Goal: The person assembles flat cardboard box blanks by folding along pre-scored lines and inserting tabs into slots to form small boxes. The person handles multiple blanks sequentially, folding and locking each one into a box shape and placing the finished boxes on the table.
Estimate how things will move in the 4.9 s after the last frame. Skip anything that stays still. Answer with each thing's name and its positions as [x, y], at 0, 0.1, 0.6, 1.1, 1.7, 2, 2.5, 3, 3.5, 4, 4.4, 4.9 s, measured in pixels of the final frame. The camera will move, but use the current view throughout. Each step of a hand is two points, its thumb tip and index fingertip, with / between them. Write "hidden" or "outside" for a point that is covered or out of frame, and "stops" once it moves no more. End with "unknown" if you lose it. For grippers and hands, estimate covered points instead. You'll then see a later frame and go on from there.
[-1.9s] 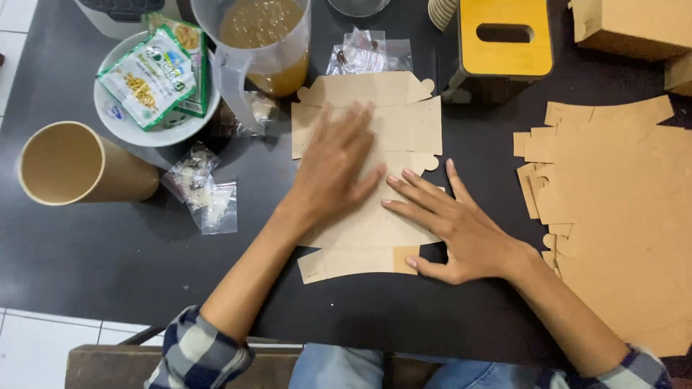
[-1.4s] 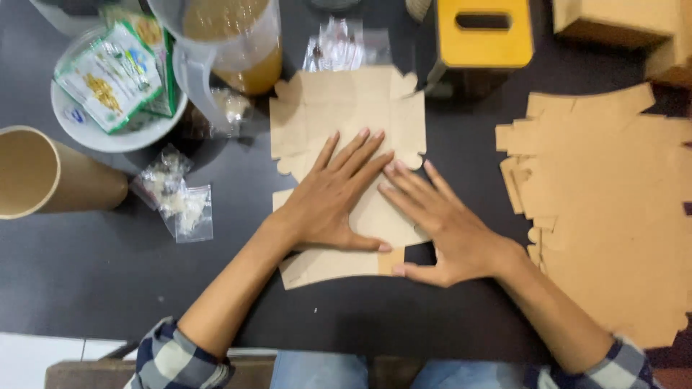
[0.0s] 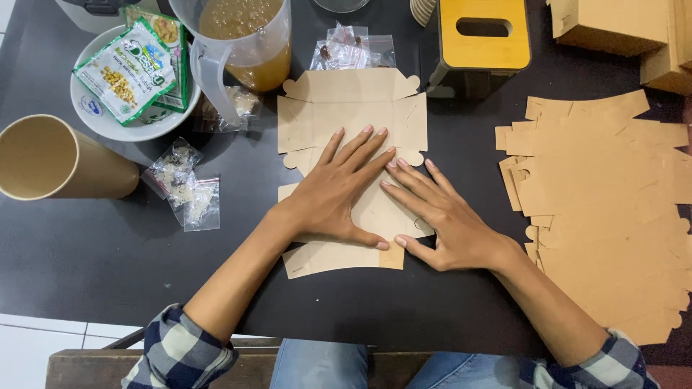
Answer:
left hand: [388, 251]/[399, 150] [388, 249]/[399, 149] [388, 250]/[398, 150] [285, 240]/[308, 150] [295, 264]/[310, 150] [298, 263]/[310, 148] [298, 258]/[312, 149] [320, 258]/[314, 147] [324, 251]/[315, 146] [329, 268]/[317, 148] [323, 263]/[311, 139] [324, 246]/[311, 141]
right hand: [394, 240]/[382, 182] [394, 246]/[380, 184] [392, 269]/[377, 187] [400, 226]/[380, 183] [381, 188]/[354, 168] [335, 199]/[334, 157] [343, 201]/[339, 159] [332, 219]/[336, 164] [328, 244]/[330, 167] stops

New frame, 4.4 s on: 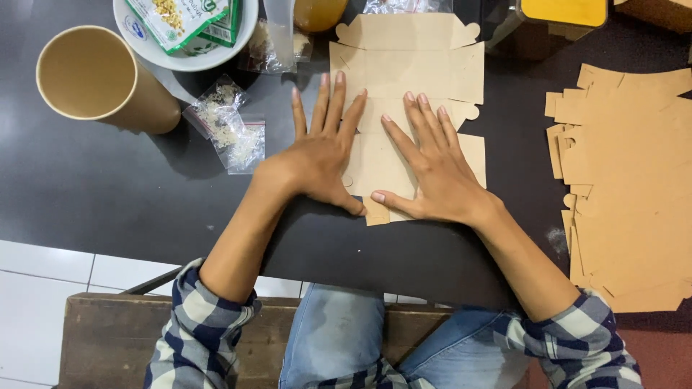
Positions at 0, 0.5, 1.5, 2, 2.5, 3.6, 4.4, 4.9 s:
pale cardboard box blank: [407, 119] [409, 120] [409, 120] [409, 119] [409, 121] [408, 120] [422, 118] [419, 108]
left hand: [365, 217]/[362, 89] [366, 200]/[359, 92] [371, 217]/[365, 97] [366, 210]/[369, 97] [365, 203]/[373, 97] [367, 218]/[380, 104] [368, 213]/[379, 205] [372, 192]/[373, 179]
right hand: [372, 201]/[382, 120] [372, 201]/[381, 120] [373, 201]/[382, 121] [373, 201]/[382, 121] [374, 203]/[382, 122] [374, 200]/[382, 123] [468, 197]/[460, 202] [479, 185]/[485, 182]

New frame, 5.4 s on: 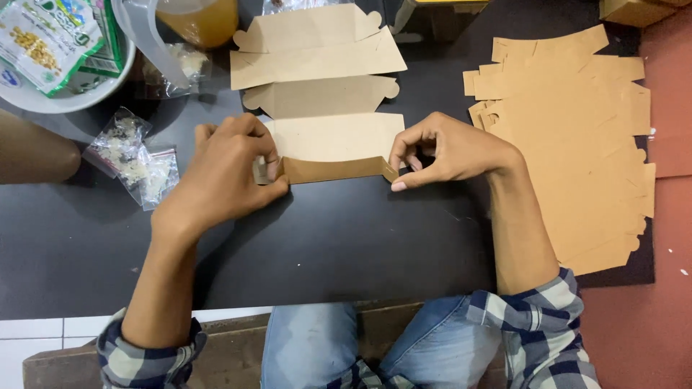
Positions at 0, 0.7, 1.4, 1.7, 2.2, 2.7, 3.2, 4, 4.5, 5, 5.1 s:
pale cardboard box blank: [322, 103] [322, 108] [338, 183] [340, 175] [341, 163] [339, 161] [342, 159] [336, 163] stops
left hand: [286, 183]/[263, 186] [329, 183]/[308, 180] [340, 270]/[326, 252] [383, 287]/[361, 245] [410, 293]/[374, 237] [413, 292]/[375, 238] [413, 294]/[377, 239] [410, 282]/[376, 237] stops
right hand: [393, 190]/[395, 178] [379, 171]/[385, 161] [375, 255]/[386, 237] [385, 248]/[388, 238] [388, 241]/[390, 211] [389, 242]/[393, 202] [388, 240]/[393, 202] [381, 229]/[360, 166] [382, 239]/[362, 166] [381, 229]/[362, 168] [384, 237]/[361, 168]

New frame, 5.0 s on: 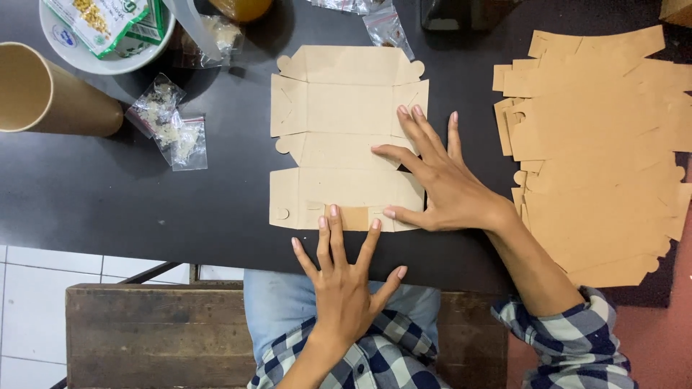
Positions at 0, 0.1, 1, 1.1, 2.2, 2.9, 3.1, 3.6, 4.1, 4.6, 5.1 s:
left hand: [406, 267]/[377, 219] [405, 267]/[378, 218] [370, 270]/[340, 240] [324, 250]/[314, 215] [311, 230]/[311, 192] [316, 215]/[311, 191] [312, 227]/[311, 191] [313, 222]/[311, 191] [314, 213]/[311, 191] [312, 230]/[311, 191] [315, 206]/[312, 190]
right hand: [384, 211]/[372, 150] [386, 219]/[371, 150] [376, 213]/[332, 201] [368, 217]/[319, 221] [378, 208]/[339, 223] stops

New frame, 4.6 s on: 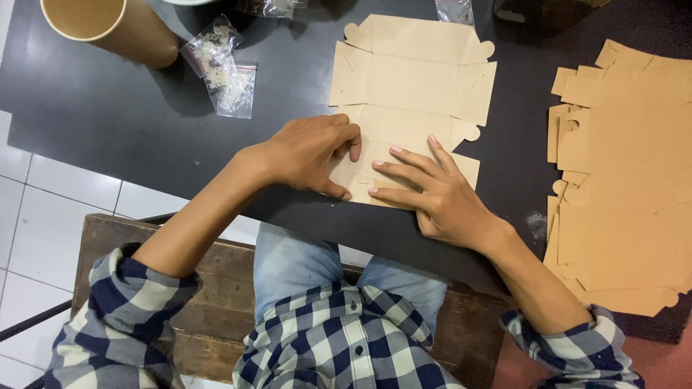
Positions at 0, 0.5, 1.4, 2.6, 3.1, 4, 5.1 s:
pale cardboard box blank: [410, 118] [409, 118] [408, 119] [411, 128] [409, 130] [416, 137] [411, 138]
left hand: [343, 199]/[349, 160] [350, 176]/[349, 160] [344, 197]/[349, 161] [360, 239]/[368, 237] [418, 254]/[410, 206] [434, 269]/[451, 202] [442, 263]/[452, 200]
right hand: [414, 187]/[372, 197] [412, 187]/[372, 197] [415, 190]/[374, 196] [501, 211]/[486, 198] [463, 196]/[482, 194] [453, 208]/[453, 197] [461, 204]/[463, 181]

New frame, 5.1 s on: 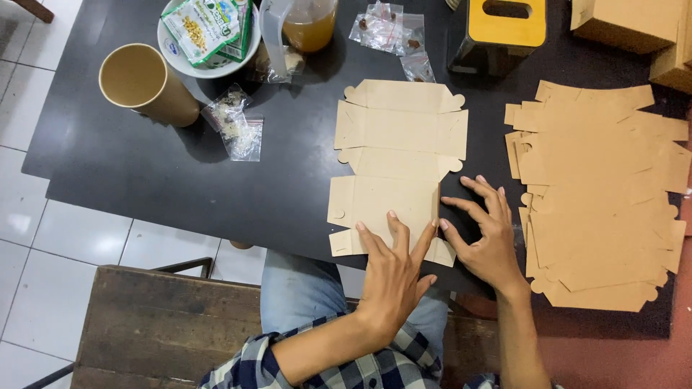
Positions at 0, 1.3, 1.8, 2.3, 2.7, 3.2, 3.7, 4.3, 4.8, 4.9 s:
left hand: [437, 279]/[436, 219] [431, 277]/[423, 222] [423, 281]/[417, 228] [433, 288]/[418, 229] [412, 285]/[423, 225] [412, 287]/[424, 225] [413, 286]/[424, 225] [413, 286]/[423, 226] [406, 272]/[422, 227] [407, 277]/[421, 227]
right hand: [444, 221]/[443, 202] [439, 183]/[460, 175] [431, 220]/[451, 198] [431, 238]/[450, 199] [443, 201]/[465, 199] [436, 231]/[455, 203] [437, 221]/[457, 197] [439, 199]/[455, 189] [429, 231]/[444, 171] [431, 236]/[444, 171]

